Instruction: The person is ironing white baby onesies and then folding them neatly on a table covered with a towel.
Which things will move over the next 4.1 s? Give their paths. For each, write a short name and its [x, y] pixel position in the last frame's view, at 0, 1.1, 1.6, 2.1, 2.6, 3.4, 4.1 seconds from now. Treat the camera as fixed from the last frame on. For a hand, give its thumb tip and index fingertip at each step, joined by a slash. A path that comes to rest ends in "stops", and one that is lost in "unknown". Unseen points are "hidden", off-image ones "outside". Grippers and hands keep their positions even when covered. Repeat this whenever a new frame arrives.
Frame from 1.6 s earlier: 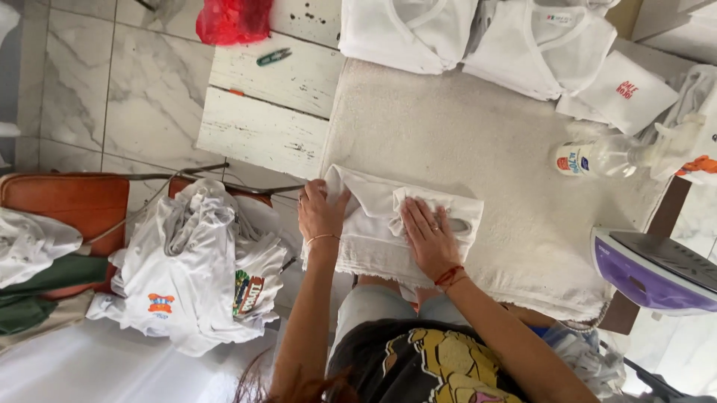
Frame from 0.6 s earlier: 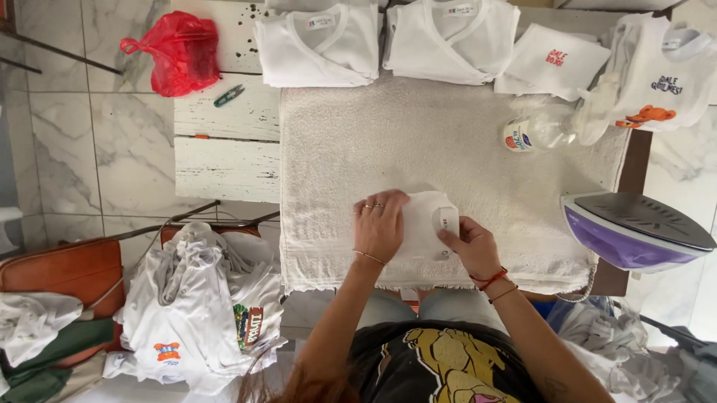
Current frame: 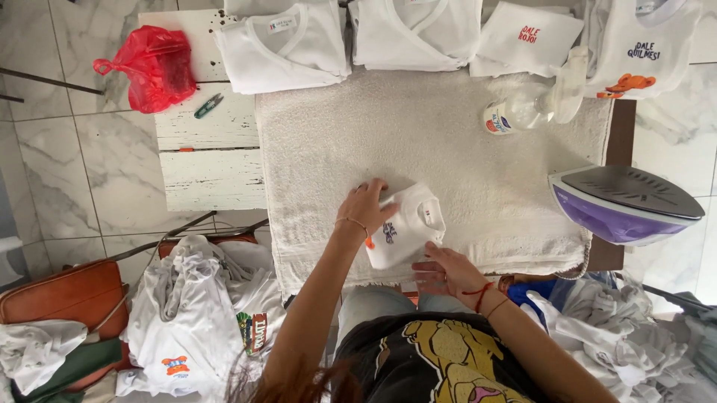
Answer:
white baby onesie with Dale Quilmes print: [403, 226] [394, 235] [394, 233] [396, 234] [611, 228] [670, 35] hidden
left hand: [397, 206]/[383, 194] [367, 217]/[360, 211] [390, 225]/[380, 200] [370, 245]/[351, 234] [608, 223]/[561, 177] [482, 228]/[465, 203] [222, 346]/[225, 343]
right hand: [424, 236]/[428, 251] [418, 219]/[424, 219] [405, 224]/[404, 205] [417, 235]/[445, 207] [635, 234]/[635, 196] [699, 34]/[713, 22] outside

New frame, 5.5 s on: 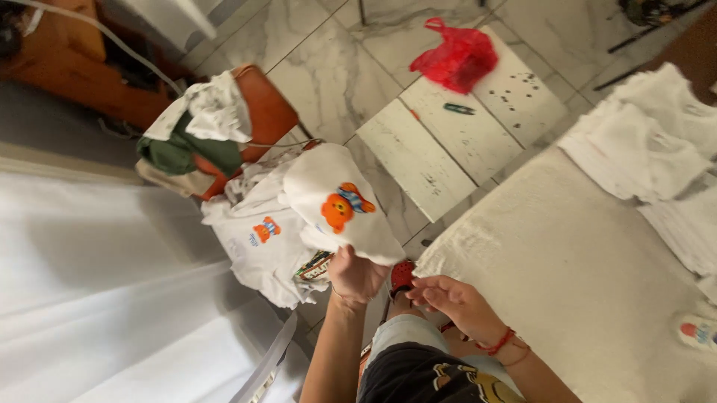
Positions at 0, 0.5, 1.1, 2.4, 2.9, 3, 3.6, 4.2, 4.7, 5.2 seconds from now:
white baby onesie with Dale Racing bear print: [342, 207] [595, 312] [697, 363] [697, 356] outside [710, 308] [573, 296] [553, 289] [561, 292] [568, 293]
left hand: [350, 248]/[365, 215] outside/[625, 345] [695, 391]/[661, 341] [693, 344]/[652, 370] [678, 299]/[638, 316] [646, 293]/[613, 298] [570, 355]/[577, 353] [583, 363]/[577, 353] [582, 371]/[582, 363] [592, 384]/[587, 384]
right hand: [430, 292]/[415, 284] [607, 364]/[627, 344] outside outside outside outside [614, 395]/[617, 397] [617, 394]/[614, 391] [613, 397]/outside [601, 402]/outside

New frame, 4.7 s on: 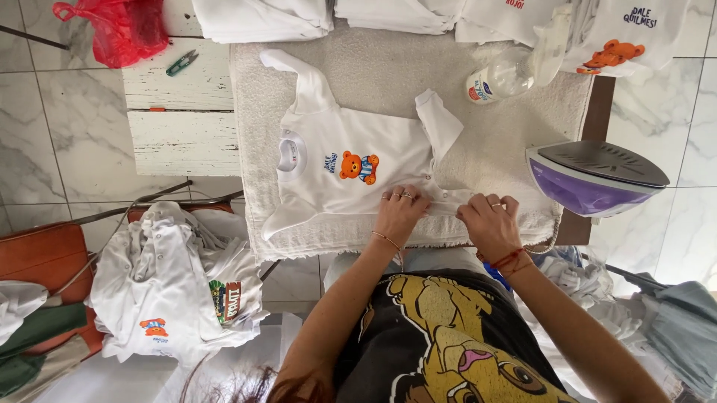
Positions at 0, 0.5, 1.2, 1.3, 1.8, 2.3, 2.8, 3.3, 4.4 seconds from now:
purple and white iron: [596, 179] [596, 179] [596, 179] [596, 179] [593, 178] [465, 230] [427, 225] [427, 223] [414, 222]
left hand: [429, 209]/[425, 203] [431, 222]/[430, 223] [394, 196]/[396, 194] [339, 170]/[326, 166] [309, 171]/[283, 168] [307, 154]/[297, 159] [303, 169]/[286, 172] [277, 192]/[266, 196] [371, 136]/[370, 118]
right hand: [456, 211]/[465, 215] [457, 220]/[464, 218] [440, 217]/[452, 211] [443, 226]/[458, 217] [558, 196]/[593, 186] [458, 248]/[481, 239] [409, 236]/[436, 226] [406, 237]/[437, 231] [399, 241]/[429, 235]

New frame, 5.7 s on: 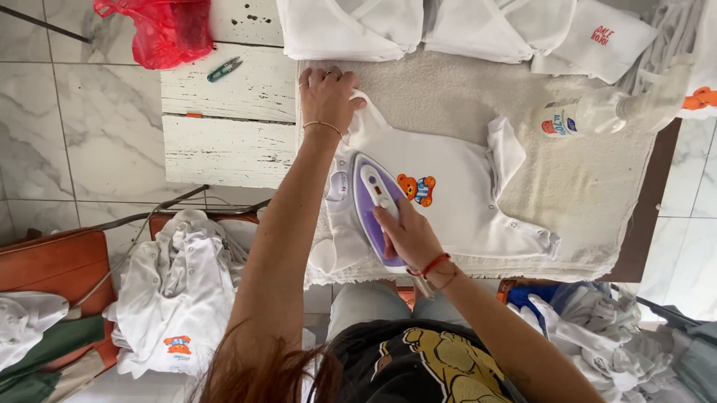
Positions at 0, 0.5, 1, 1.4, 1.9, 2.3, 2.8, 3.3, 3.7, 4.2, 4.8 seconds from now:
white baby onesie with Dale Racing bear print: [423, 193] [423, 193] [423, 193] [423, 193] [417, 190] [427, 221] [435, 153] [429, 188] [426, 192] stops
purple and white iron: [381, 208] [441, 236] [417, 236] [581, 271] [600, 199] [608, 206] [608, 206] [608, 206] [608, 206] [608, 206] [615, 214]
left hand: [361, 102]/[351, 88] [343, 232]/[321, 233] [335, 261]/[328, 268] [336, 253]/[326, 249] [374, 140]/[358, 148] [399, 214]/[397, 215] [366, 141]/[361, 122] [348, 243]/[348, 235] [354, 243]/[367, 244] [492, 244]/[484, 237] [368, 159]/[352, 153]
right hand: [380, 210]/[385, 214] [428, 244]/[445, 258] [396, 262]/[420, 254] [585, 279]/[588, 271] [630, 195]/[664, 184] [468, 182]/[447, 157] [662, 202]/[666, 184] [560, 239]/[556, 246] [567, 246]/[578, 237] [579, 253]/[574, 246] [639, 218]/[662, 203]

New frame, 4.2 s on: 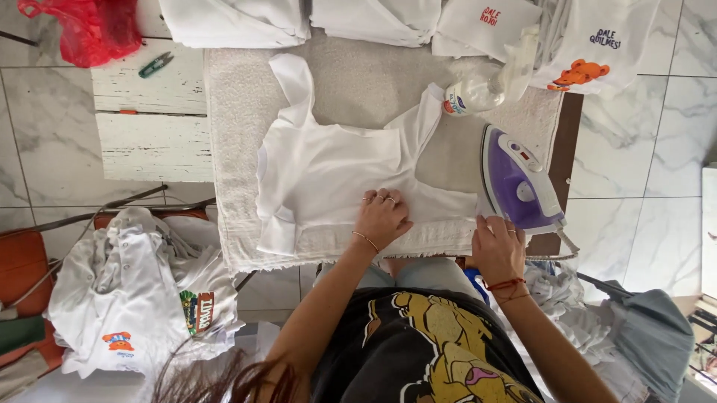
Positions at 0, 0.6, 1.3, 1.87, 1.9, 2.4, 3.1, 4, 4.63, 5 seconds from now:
white baby onesie with Dale Racing bear print: [347, 174] [347, 174] [320, 174] [333, 170] [332, 169] [331, 169] [321, 173] [328, 171] stops
purple and white iron: [519, 181] [522, 190] [355, 159] [333, 178] [317, 185] [312, 181] [355, 181] [522, 258] [533, 187] [533, 187]
left hand: [409, 223]/[400, 217] [272, 144]/[256, 139] [243, 123]/[237, 128] [248, 221]/[233, 214] [244, 222]/[231, 216] [241, 199]/[228, 195] [237, 199]/[230, 196] [249, 206]/[234, 190] [384, 179]/[389, 177] [285, 249]/[261, 226]
right hand: [481, 226]/[478, 220] [518, 187]/[539, 172] [317, 162]/[335, 140] [283, 177]/[305, 157] [269, 189]/[289, 165] [255, 183]/[279, 161] [304, 179]/[329, 158] [520, 253]/[534, 232] [476, 198]/[477, 192] [450, 201]/[451, 203]

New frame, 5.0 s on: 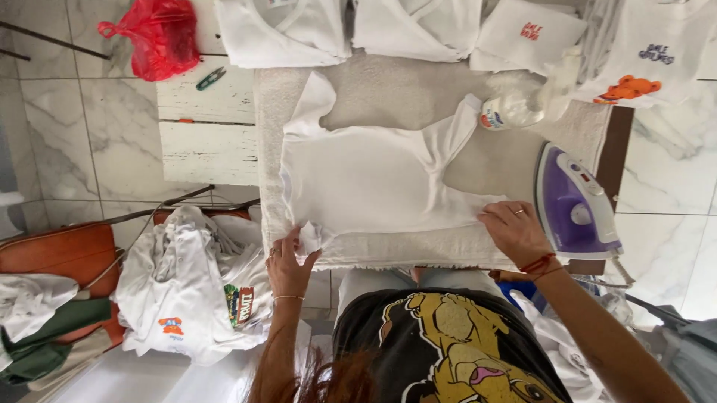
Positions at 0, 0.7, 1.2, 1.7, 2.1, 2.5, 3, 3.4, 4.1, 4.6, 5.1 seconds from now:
white baby onesie with Dale Racing bear print: [367, 181] [359, 177] [359, 168] [348, 176] [349, 174] [351, 175] [369, 167] [365, 166] [373, 165] [367, 176] [376, 180]
clear plastic spray bottle: [516, 107] [516, 107] [516, 107] [516, 107] [516, 107] [516, 107] [515, 103] [543, 73] [530, 80] stops
left hand: [319, 253]/[298, 231] [296, 219]/[279, 215] [298, 188]/[288, 182] [317, 217]/[292, 188] [296, 212]/[303, 207] [343, 228]/[325, 194] [315, 147]/[304, 125] [307, 130]/[283, 119] [308, 128]/[291, 123] [301, 153]/[292, 131] [307, 179]/[306, 168]
right hand: [482, 216]/[483, 218] [483, 205]/[485, 205] [469, 199]/[474, 193] [336, 180]/[333, 177] [360, 202]/[361, 205] [372, 228]/[359, 203] [493, 131]/[549, 106] [518, 107]/[558, 89] [501, 135]/[504, 133] [478, 146]/[480, 153] [458, 169]/[449, 167]

